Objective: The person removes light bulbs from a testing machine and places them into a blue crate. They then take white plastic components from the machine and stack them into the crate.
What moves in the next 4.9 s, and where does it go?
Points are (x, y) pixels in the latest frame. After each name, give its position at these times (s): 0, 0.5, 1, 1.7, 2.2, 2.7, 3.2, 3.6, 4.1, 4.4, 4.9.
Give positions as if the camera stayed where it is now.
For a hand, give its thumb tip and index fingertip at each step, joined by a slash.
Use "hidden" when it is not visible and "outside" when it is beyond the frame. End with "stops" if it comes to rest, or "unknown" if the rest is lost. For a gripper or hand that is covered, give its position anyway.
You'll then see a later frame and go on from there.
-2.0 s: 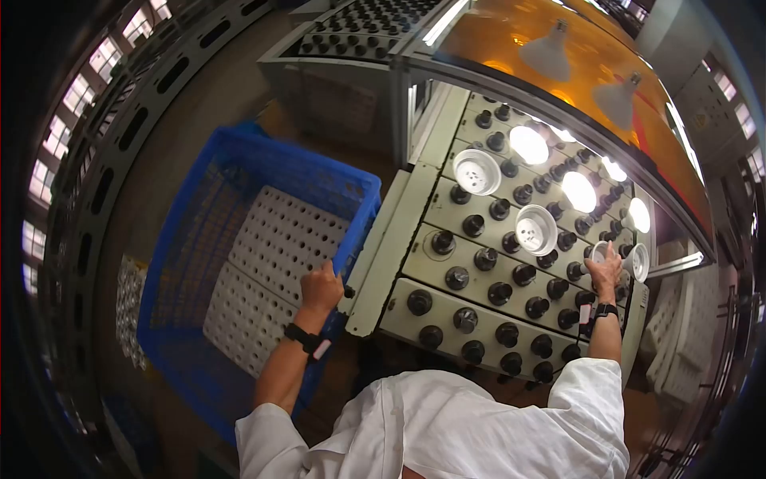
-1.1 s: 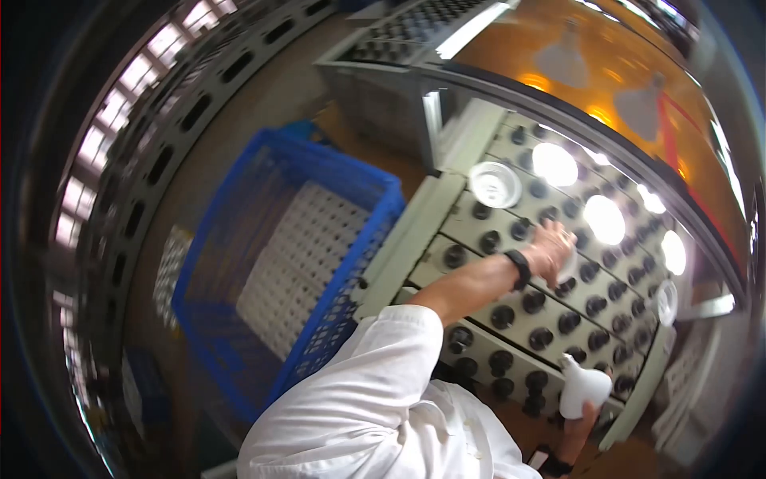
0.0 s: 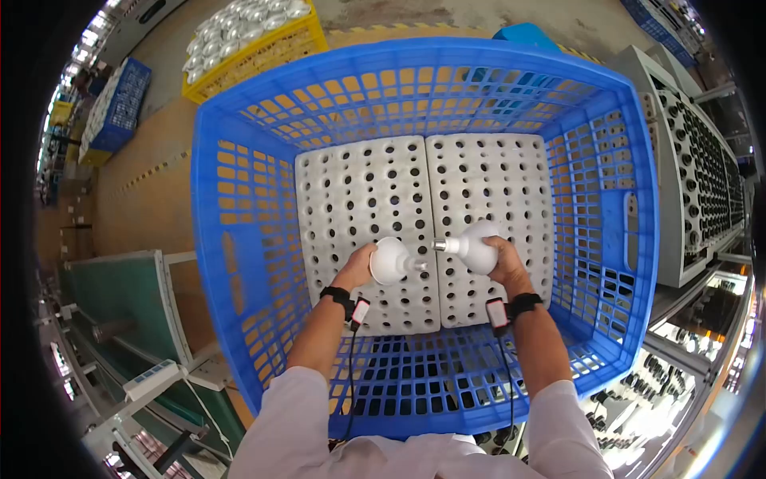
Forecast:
white light bulb: (474, 247) (465, 280) (459, 267) (343, 158) (355, 162) stops
white light bulb: (393, 261) (391, 265) (311, 169) stops
white light bulb: (618, 431) (618, 431) (618, 431) (618, 431) (618, 431) (601, 433) (633, 460) (442, 285) (398, 278) (388, 275) (407, 204)
white light bulb: (600, 476) (600, 476) (600, 476) (600, 476) (600, 476) (588, 477) outside (623, 396) (472, 263) (461, 276) (458, 276)
left hand: (377, 249)/(386, 244) (397, 282)/(398, 264) (309, 161)/(296, 156) (344, 229)/(334, 212) (567, 395)/(588, 370) (581, 450)/(619, 424) outside/(655, 443) (435, 271)/(450, 260) (379, 263)/(387, 262) (373, 289)/(380, 264) (408, 206)/(399, 197)
right hand: (484, 237)/(474, 231) (487, 284)/(488, 256) (468, 275)/(467, 263) (351, 160)/(341, 140) (612, 447)/(631, 441) (580, 475)/(598, 470) outside (643, 413)/(632, 374) (483, 250)/(474, 251) (501, 276)/(508, 264) (462, 289)/(466, 274)

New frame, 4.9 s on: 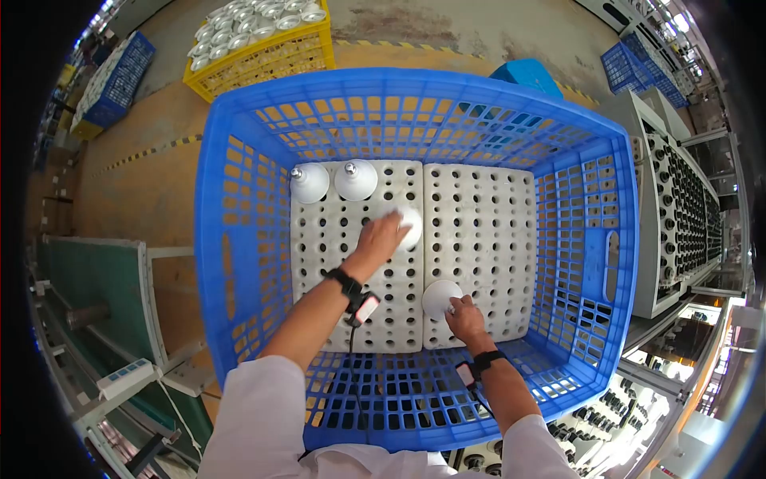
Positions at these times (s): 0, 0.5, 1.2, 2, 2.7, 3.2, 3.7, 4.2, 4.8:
white light bulb: (405, 228) (401, 176) stops
white light bulb: (443, 299) (453, 208) (444, 179) stops
white light bulb: hidden hidden hidden outside outside (583, 403) (445, 295) (446, 305) (477, 231)
white light bulb: (594, 454) (594, 454) (594, 454) (594, 454) outside (432, 307) (372, 293) (357, 287) (356, 285)
left hand: (408, 230)/(400, 221) (394, 199)/(373, 171) (368, 330)/(367, 312) outside/(590, 476) outside/(614, 471) (435, 290)/(441, 289) (357, 276)/(364, 283) (347, 303)/(356, 282) (354, 305)/(356, 283)
right hand: (449, 313)/(454, 299) (466, 222)/(473, 210) (471, 197)/(476, 179) outside outside (597, 441)/(609, 392) (454, 286)/(448, 281) (459, 313)/(456, 288) (476, 238)/(487, 224)

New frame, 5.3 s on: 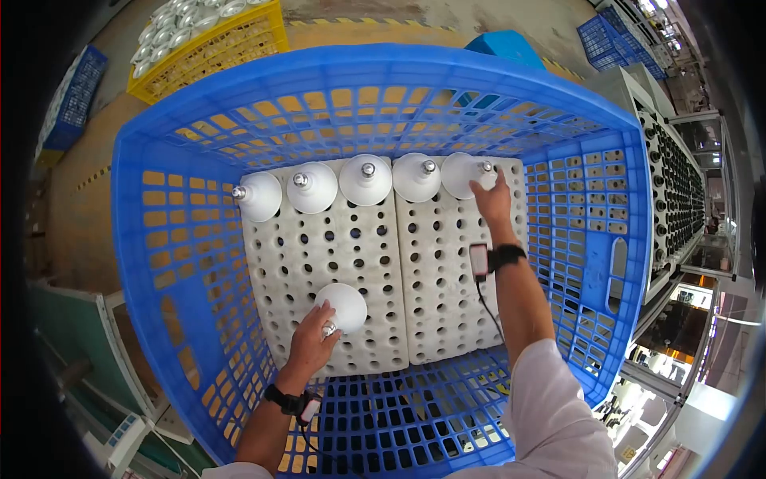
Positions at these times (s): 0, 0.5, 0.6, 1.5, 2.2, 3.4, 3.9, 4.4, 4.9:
white light bulb: (340, 309) (445, 270) (497, 229) (508, 176) stops
white light bulb: outside outside outside outside outside (620, 458) (480, 282) (517, 218) (517, 218)
white light bulb: (584, 463) (584, 463) (584, 463) (584, 463) (571, 470) (552, 378) (398, 314) (375, 309) (368, 307)
left hand: (339, 334)/(333, 310) (450, 293)/(436, 268) (450, 304)/(438, 278) (454, 387)/(459, 367) outside/(586, 466) (564, 394)/(559, 371) (393, 303)/(398, 302) (362, 302)/(365, 303) (350, 314)/(345, 299)
right hand: (468, 187)/(484, 172) (453, 272)/(462, 252) (495, 230)/(511, 221) (600, 410)/(617, 375) outside (625, 478)/(634, 445) (497, 270)/(483, 270) (524, 201)/(543, 185) (514, 176)/(523, 167)

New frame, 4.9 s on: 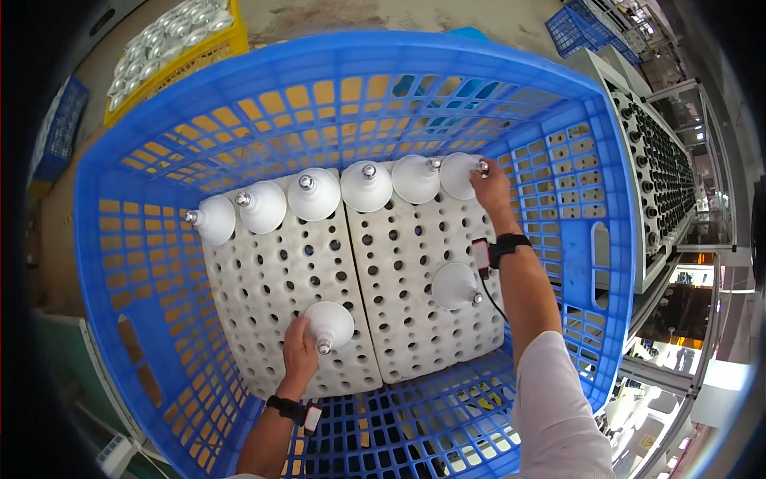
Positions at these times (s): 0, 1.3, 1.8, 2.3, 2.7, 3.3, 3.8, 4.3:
white light bulb: (328, 326) (438, 253) (450, 226) (445, 225) stops
white light bulb: (602, 450) (602, 450) (602, 450) (602, 450) (602, 450) (576, 472) (582, 470) outside
left hand: (308, 334)/(304, 319) (439, 269)/(434, 244) (450, 224)/(447, 203) (603, 451)/(623, 435) outside outside/(593, 468) outside/(581, 466) outside
right hand: (472, 171)/(483, 160) (533, 258)/(538, 223) (585, 476)/(599, 457) outside outside outside outside outside

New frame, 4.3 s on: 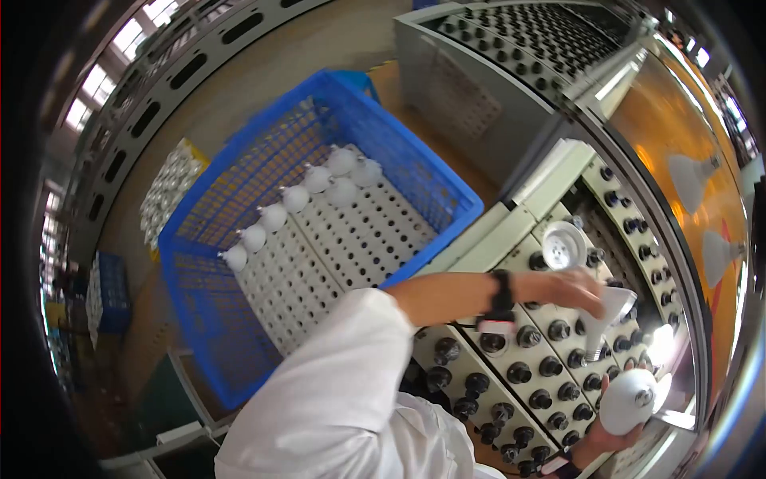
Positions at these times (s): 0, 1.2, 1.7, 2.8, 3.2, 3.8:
white light bulb: (628, 401) (353, 251) (328, 236) (314, 211) stops
white light bulb: (604, 314) (285, 282) (278, 274) (281, 226) (289, 233) (291, 231)
white light bulb: (662, 344) hidden hidden hidden hidden (645, 372)
left hand: (592, 312)/(587, 307) (282, 293)/(279, 285) (283, 279)/(280, 276) (288, 219)/(284, 217) (282, 234)/(281, 230) (508, 325)/(538, 266)
right hand: (646, 418)/(653, 373) (343, 246)/(350, 235) (320, 234)/(319, 227) (311, 201)/(305, 184) (406, 291)/(403, 265) (631, 369)/(650, 369)

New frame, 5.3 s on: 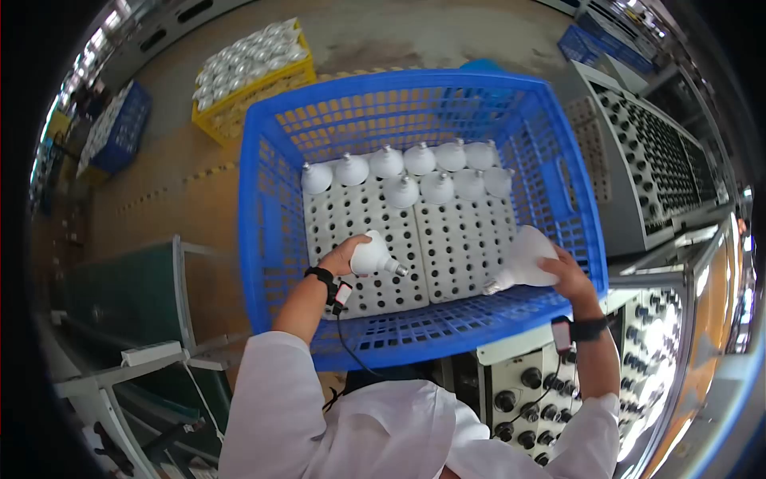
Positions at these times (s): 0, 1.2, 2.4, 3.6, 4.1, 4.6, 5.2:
white light bulb: (373, 255) (339, 256) (333, 199) hidden hidden hidden (393, 256)
white light bulb: (525, 260) (421, 252) (368, 197) (368, 197) hidden hidden hidden
white light bulb: hidden hidden hidden (648, 374) (635, 354) (647, 392) (439, 265)
left hand: (372, 236)/(379, 241) (336, 254)/(330, 254) (326, 201)/(316, 189) (633, 387)/(647, 359) (631, 368)/(636, 350) (639, 401)/(653, 378) (434, 257)/(437, 249)
right hand: (540, 265)/(529, 244) (420, 255)/(420, 247) (397, 200)/(397, 182) outside outside outside outside

